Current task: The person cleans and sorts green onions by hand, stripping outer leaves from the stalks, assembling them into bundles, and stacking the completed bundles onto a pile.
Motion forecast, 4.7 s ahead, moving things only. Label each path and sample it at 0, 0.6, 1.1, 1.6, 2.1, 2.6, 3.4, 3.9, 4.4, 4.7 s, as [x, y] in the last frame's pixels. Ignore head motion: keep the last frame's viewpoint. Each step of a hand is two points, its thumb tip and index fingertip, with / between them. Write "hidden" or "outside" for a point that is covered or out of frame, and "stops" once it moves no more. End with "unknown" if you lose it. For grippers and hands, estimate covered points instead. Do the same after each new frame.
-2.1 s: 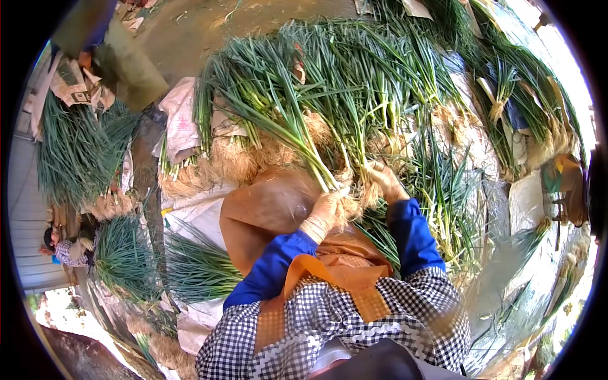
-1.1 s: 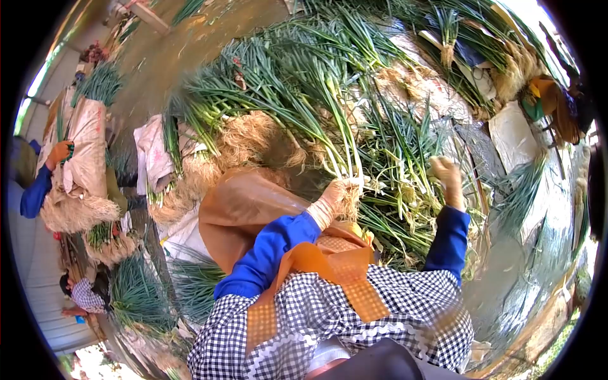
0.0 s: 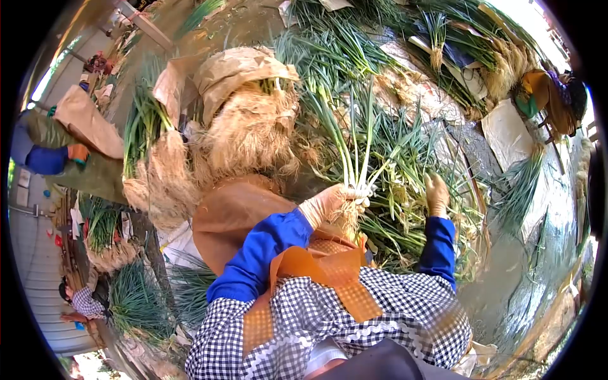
bunch of green onions: [353, 152] [274, 150] [31, 151] [71, 188] [143, 157] [174, 168] [231, 171] [227, 170] [230, 177] [232, 173]
sack-wrapped green onion bundle: [247, 103] [247, 103] [232, 91] [283, 77] [327, 76] stops
left hand: [367, 194]/[371, 195] [270, 188]/[279, 188] unknown
right hand: [427, 177]/[430, 174] [437, 184]/[442, 179] [247, 109]/[241, 90] [314, 45]/[311, 45] [361, 86]/[359, 77] [249, 197]/[257, 197] [274, 172]/[285, 169] [348, 162]/[358, 159] [282, 175]/[286, 180] [363, 164]/[371, 165]

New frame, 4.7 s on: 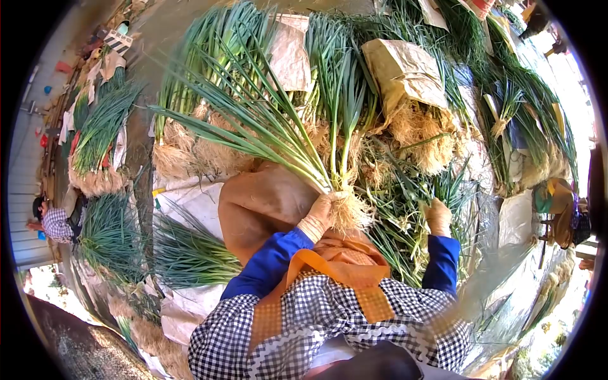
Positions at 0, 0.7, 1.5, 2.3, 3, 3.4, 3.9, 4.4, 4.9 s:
bunch of green onions: [299, 147] [299, 153] [295, 145] [295, 148] [303, 151] [311, 145] [313, 148] [311, 149] [310, 126]
left hand: [341, 194]/[348, 189] [353, 201]/[351, 190] [346, 202]/[348, 195] [343, 196]/[349, 189] [348, 195]/[348, 187] [340, 191]/[347, 188] [340, 191]/[350, 191] [336, 192]/[343, 194] [316, 181]/[327, 173]
right hand: [420, 193]/[423, 196] [359, 190]/[369, 174] [347, 183]/[351, 175] [363, 219]/[360, 219] [357, 216]/[363, 220] [355, 163]/[345, 165] [369, 191]/[368, 197] [342, 184]/[344, 187] [374, 168]/[377, 163]

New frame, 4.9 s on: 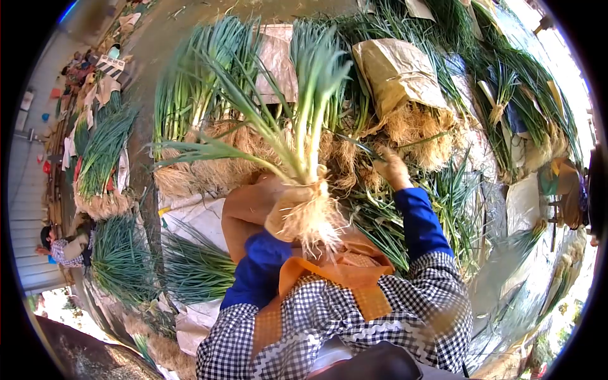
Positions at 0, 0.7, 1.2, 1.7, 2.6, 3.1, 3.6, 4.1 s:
bunch of green onions: [295, 138] [283, 146] [312, 155] [317, 149] [287, 136] [296, 150] [308, 154] [310, 153]
single green onion: hidden hidden hidden hidden [361, 96] [396, 134] hidden hidden
left hand: [306, 191]/[317, 182] [328, 187]/[336, 180] [357, 207]/[357, 203] [342, 202]/[352, 201] [322, 190]/[327, 182] [331, 198]/[340, 183] [336, 201]/[343, 192] [331, 200]/[335, 197]
right hand: [371, 170]/[374, 164] [357, 159]/[356, 161] [351, 175]/[359, 181] [392, 185]/[396, 186] [355, 120]/[356, 120] [361, 167]/[356, 168] [342, 192]/[338, 180] [335, 182]/[341, 179]

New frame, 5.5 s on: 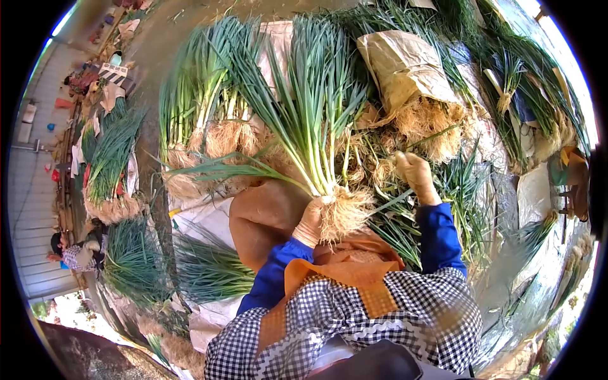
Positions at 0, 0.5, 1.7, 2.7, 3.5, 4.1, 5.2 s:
bunch of green onions: [312, 152] [290, 159] [272, 167] [322, 171] [298, 167] [252, 154] [295, 162]
single green onion: hidden hidden [376, 108] [352, 158] hidden hidden hidden
left hand: [330, 199]/[345, 191] [319, 211]/[327, 197] [295, 239]/[303, 216] [343, 219]/[356, 216] [318, 228]/[329, 201] [303, 199]/[306, 183] [331, 206]/[351, 199]
right hand: [399, 157]/[398, 163] [354, 173]/[357, 179] [375, 130]/[372, 135] [351, 183]/[349, 186] [366, 142]/[365, 145] [354, 135]/[351, 136] [329, 166]/[322, 170]

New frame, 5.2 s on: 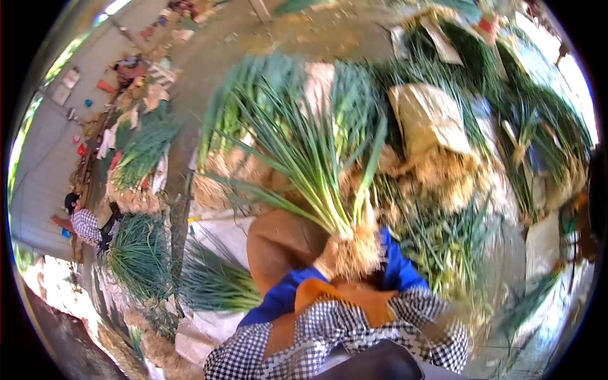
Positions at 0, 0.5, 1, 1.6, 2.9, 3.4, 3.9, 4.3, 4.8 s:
bunch of green onions: [323, 190] [323, 187] [330, 192] [323, 200] [282, 217] [332, 211] [326, 234] [332, 226] [238, 194]
single green onion: hidden hidden hidden [452, 182] [481, 207] [433, 219] [364, 219] hidden hidden
left hand: [348, 235]/[367, 231] [347, 234]/[361, 225] [347, 236]/[358, 230] [337, 246]/[356, 231] [275, 251]/[293, 236] [343, 253]/[357, 242] [315, 255]/[328, 235] [294, 245]/[307, 221] [188, 246]/[207, 193]
right hand: [351, 202]/[344, 205] [417, 258]/[425, 254] [364, 248]/[368, 250] [377, 244]/[372, 256] [487, 214]/[481, 213] [447, 228]/[438, 233] [372, 184]/[368, 189] [351, 193]/[353, 196] [374, 183]/[375, 163]

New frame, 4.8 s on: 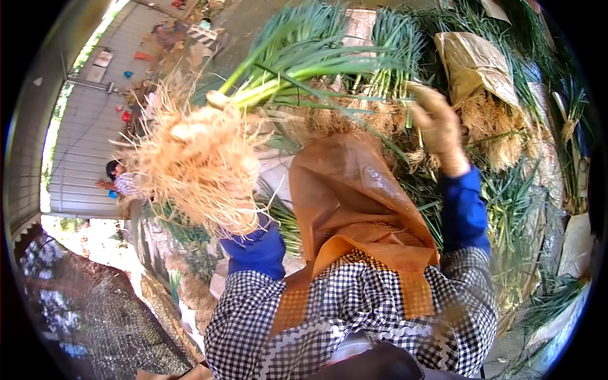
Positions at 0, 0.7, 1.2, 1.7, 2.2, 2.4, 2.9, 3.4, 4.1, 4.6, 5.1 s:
bunch of green onions: [252, 95] [199, 112] [200, 116] [134, 168] [146, 203] [210, 210] [255, 223] stops
large bunch of untrimmed green onions: [304, 43] [304, 43] [304, 43] [304, 43] [304, 43] [304, 43] [304, 43] [301, 50] [391, 43] [431, 76] [431, 76]
left hand: [197, 140]/[219, 92] [123, 158]/[134, 108] [118, 153]/[128, 106] [70, 213]/[72, 175] [154, 192]/[160, 181] [251, 209]/[254, 205] [296, 227]/[289, 229] [251, 100]/[237, 103] [434, 91]/[421, 70] [394, 133]/[397, 139] [370, 84]/[356, 77]
right hand: [409, 106]/[410, 85] [320, 139]/[307, 130] [358, 151]/[364, 143] [303, 86]/[303, 93] [329, 118]/[333, 128] [380, 110]/[377, 117] [342, 94]/[344, 89] [279, 69]/[303, 60] [458, 75]/[451, 61] [461, 117]/[466, 122] [461, 113]/[459, 116]

